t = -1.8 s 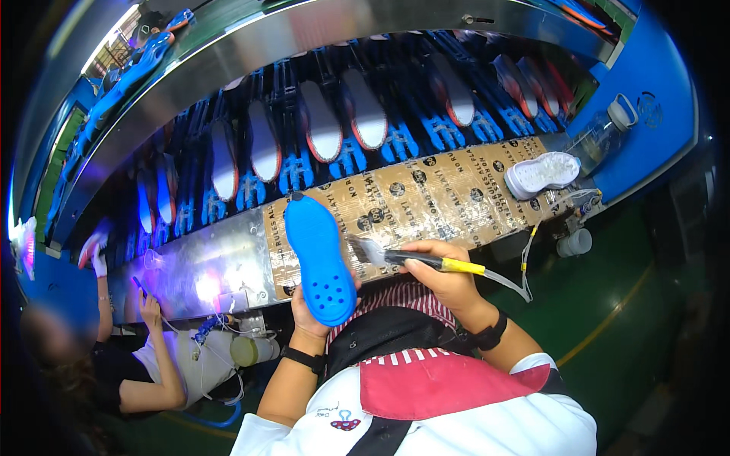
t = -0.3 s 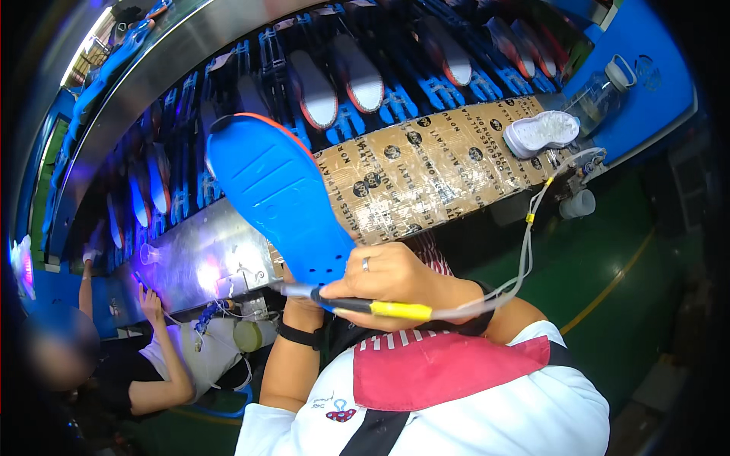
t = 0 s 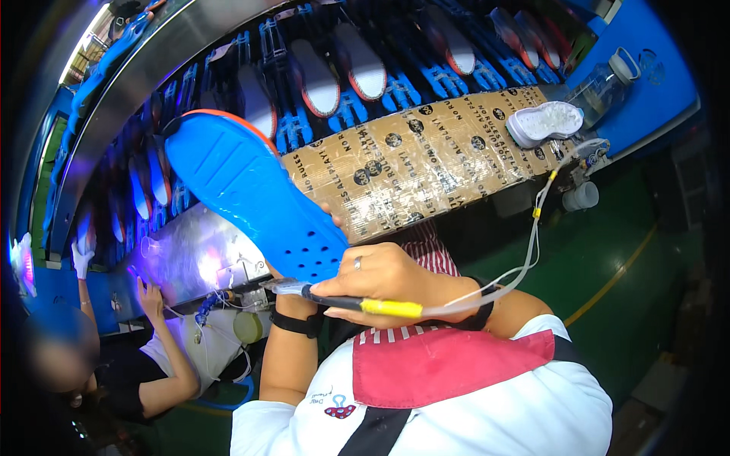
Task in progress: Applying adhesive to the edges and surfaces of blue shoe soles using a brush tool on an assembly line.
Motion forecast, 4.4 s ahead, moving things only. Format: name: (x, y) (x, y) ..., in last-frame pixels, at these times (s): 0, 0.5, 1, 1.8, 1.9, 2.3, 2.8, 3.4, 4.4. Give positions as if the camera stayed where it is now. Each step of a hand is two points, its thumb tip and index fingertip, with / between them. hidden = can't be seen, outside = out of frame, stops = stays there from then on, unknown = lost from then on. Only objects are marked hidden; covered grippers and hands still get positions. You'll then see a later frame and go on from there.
glue brush with yellow-taped handle: (351, 303) (351, 295) (365, 303) (368, 278) (375, 281) (391, 255) (400, 225) (304, 256) (329, 301)
blue shoe sole with orange trim: (257, 199) (214, 199) (324, 184) (343, 234) (337, 232) (306, 208) (299, 222) (298, 198) (232, 191)
left hand: (259, 231)/(308, 201) (230, 225)/(273, 195) (271, 216)/(302, 213) (305, 234)/(317, 243) (302, 236)/(313, 243) (280, 220)/(305, 215) (264, 243)/(310, 218) (275, 257)/(299, 211) (209, 259)/(252, 184)
right hand: (333, 307)/(320, 286) (334, 311)/(317, 284) (355, 316)/(341, 302) (363, 295)/(344, 281) (370, 293)/(349, 281) (381, 271)/(363, 252) (381, 237)/(373, 216) (304, 235)/(294, 217) (313, 317)/(295, 293)

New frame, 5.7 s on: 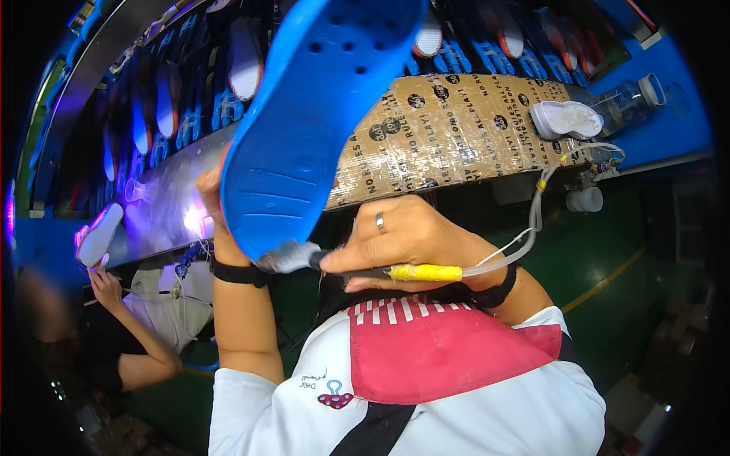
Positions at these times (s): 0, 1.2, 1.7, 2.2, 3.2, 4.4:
glue brush with yellow-taped handle: (374, 271) (373, 258) (392, 233) (431, 200) (513, 178) (506, 199)
blue shoe sole with orange trim: (306, 120) (326, 199) (338, 191) (344, 149) hidden hidden
left hand: (219, 156)/(275, 131) (256, 182)/(299, 176) (272, 186)/(311, 175) (287, 183)/(325, 150) unknown
right hand: (352, 289)/(337, 272) (361, 268)/(347, 253) (372, 256)/(363, 229) (412, 211)/(410, 185) (500, 182)/(499, 163) (491, 206)/(489, 182)

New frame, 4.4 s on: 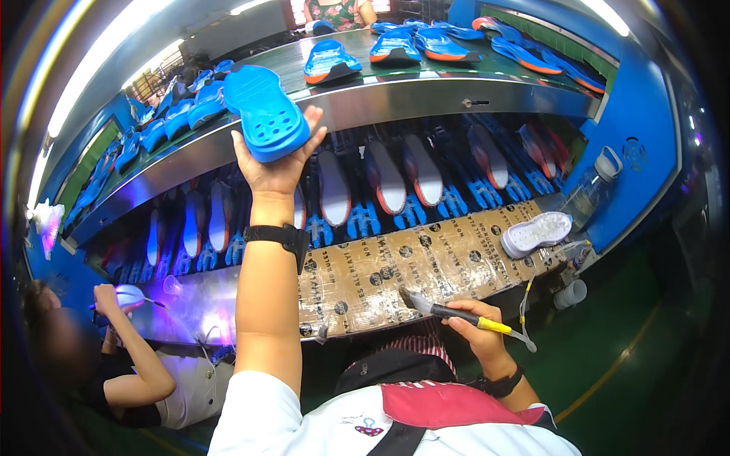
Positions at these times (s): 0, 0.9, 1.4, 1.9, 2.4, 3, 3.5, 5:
glue brush with yellow-taped handle: (460, 315) (402, 319) (383, 353) (394, 342) (371, 372) (373, 373) (382, 364) (411, 331)
blue shoe sole with orange trim: (265, 111) (379, 275) (356, 288) (339, 286) (301, 277) (265, 254) (363, 273) (312, 299)
left hand: (232, 129)/(286, 100) (362, 319)/(392, 303) (343, 332)/(369, 321) (330, 331)/(360, 309) (301, 303)/(347, 287) (259, 292)/(313, 270) (315, 293)/(335, 297) (274, 296)/(308, 282)
right hand: (448, 322)/(447, 306) (386, 310)/(391, 294) (366, 341)/(367, 329) (376, 338)/(379, 324) (353, 378)/(351, 360) (359, 388)/(347, 367) (368, 375)/(360, 357) (397, 344)/(391, 325)

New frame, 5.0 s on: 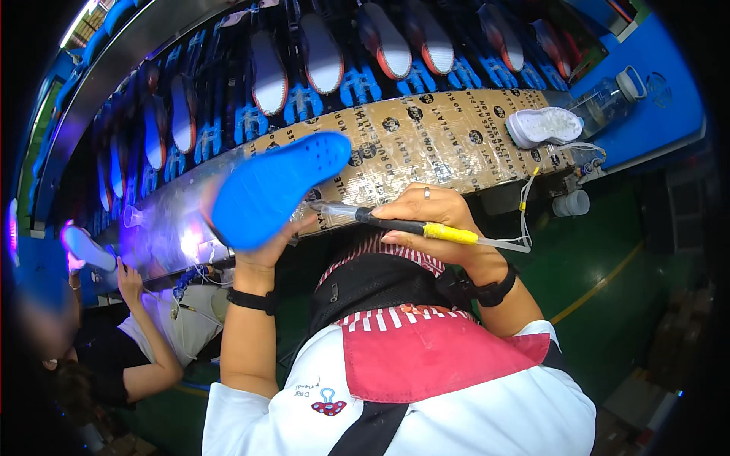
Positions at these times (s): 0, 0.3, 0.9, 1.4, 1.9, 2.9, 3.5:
glue brush with yellow-taped handle: (405, 226) (407, 210) (345, 171) (301, 253) (339, 268) (365, 277) (361, 288)
blue shoe sole with orange trim: (277, 188) (309, 202) (320, 158) (290, 126) (243, 134) (228, 123) (345, 170)
left hand: (231, 193)/(272, 168) (263, 213)/(317, 198) (277, 197)/(316, 160) (254, 189)/(318, 139) (210, 200)/(270, 129) (178, 208)/(257, 128) (250, 162)/(303, 149)
right hand: (386, 243)/(378, 217) (386, 223)/(383, 199) (331, 162)/(342, 141) (302, 239)/(286, 222) (315, 281)/(301, 254) (348, 306)/(331, 281) (353, 300)/(336, 288)

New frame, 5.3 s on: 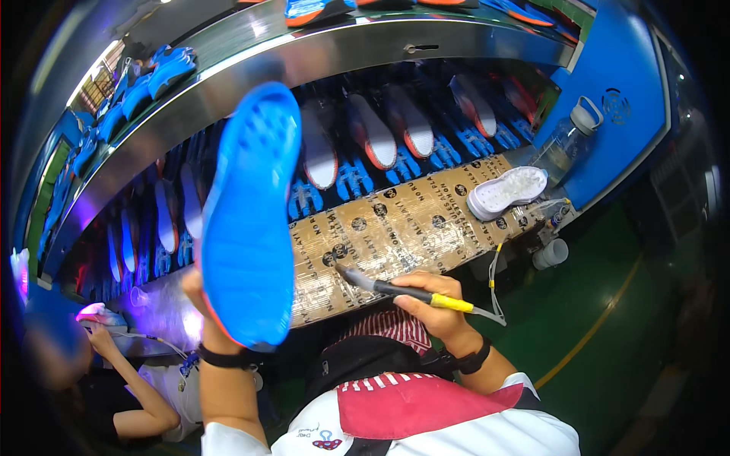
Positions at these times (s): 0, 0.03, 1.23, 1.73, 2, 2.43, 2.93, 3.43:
glue brush with yellow-taped handle: (413, 293) (419, 292) (439, 291) (445, 293) (443, 294) (451, 292) (434, 291) (364, 345)
blue shoe sole with orange trim: (251, 217) (242, 196) (276, 14) stops
blue shoe sole with orange trim: hidden hidden hidden (183, 46) (171, 93) (194, 92) (320, 238) (313, 263)
left hand: (198, 263)/(242, 216) (187, 230)/(235, 189) (231, 41)/(201, 18) (164, 61)/(168, 38) (95, 145)/(98, 130) (168, 120)/(215, 82) (300, 275)/(340, 252) (309, 303)/(342, 287)
right hand: (391, 307)/(390, 287) (399, 302)/(398, 284) (430, 297)/(428, 282) (434, 299)/(432, 283) (433, 300)/(430, 284) (439, 299)/(436, 282) (405, 293)/(405, 272) (337, 335)/(333, 316)

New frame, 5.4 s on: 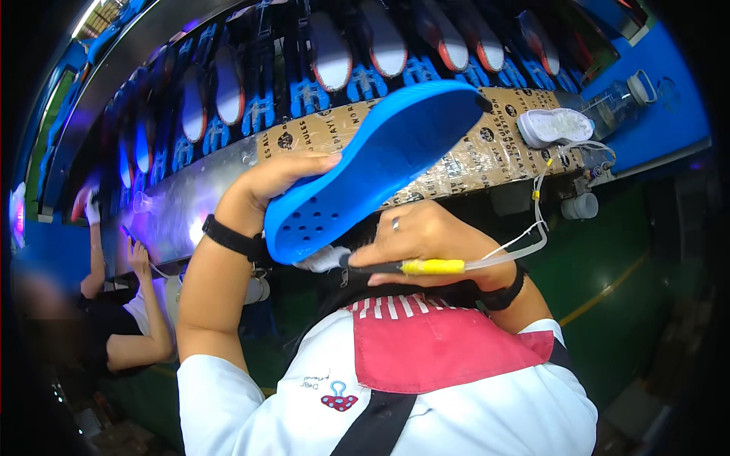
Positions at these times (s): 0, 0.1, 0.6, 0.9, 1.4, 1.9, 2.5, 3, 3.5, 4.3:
glue brush with yellow-taped handle: (388, 267) (375, 261) (406, 250) (412, 233) (445, 194) (420, 170) (421, 124) (372, 166) (316, 229) (332, 276)
blue shoe sole with orange trim: (371, 169) (378, 179) (355, 196) (337, 164) (316, 186) (327, 157) (334, 135) (315, 125) (303, 108) (262, 125)
left hand: (333, 155)/(351, 169) (348, 164)/(359, 179) (324, 184)/(333, 198) (310, 159)/(331, 166) (264, 197)/(313, 181) (271, 194)/(335, 163) (276, 200)/(353, 150) (270, 199)/(308, 142) (268, 167)/(314, 132) (218, 195)/(284, 120)
right hand: (372, 278)/(360, 261) (365, 274)/(354, 257) (397, 263)/(383, 244) (402, 252)/(390, 231) (420, 200)/(418, 178) (386, 170)/(385, 152) (367, 115)/(371, 98) (346, 159)/(355, 134) (301, 228)/(305, 204) (310, 299)/(300, 270)

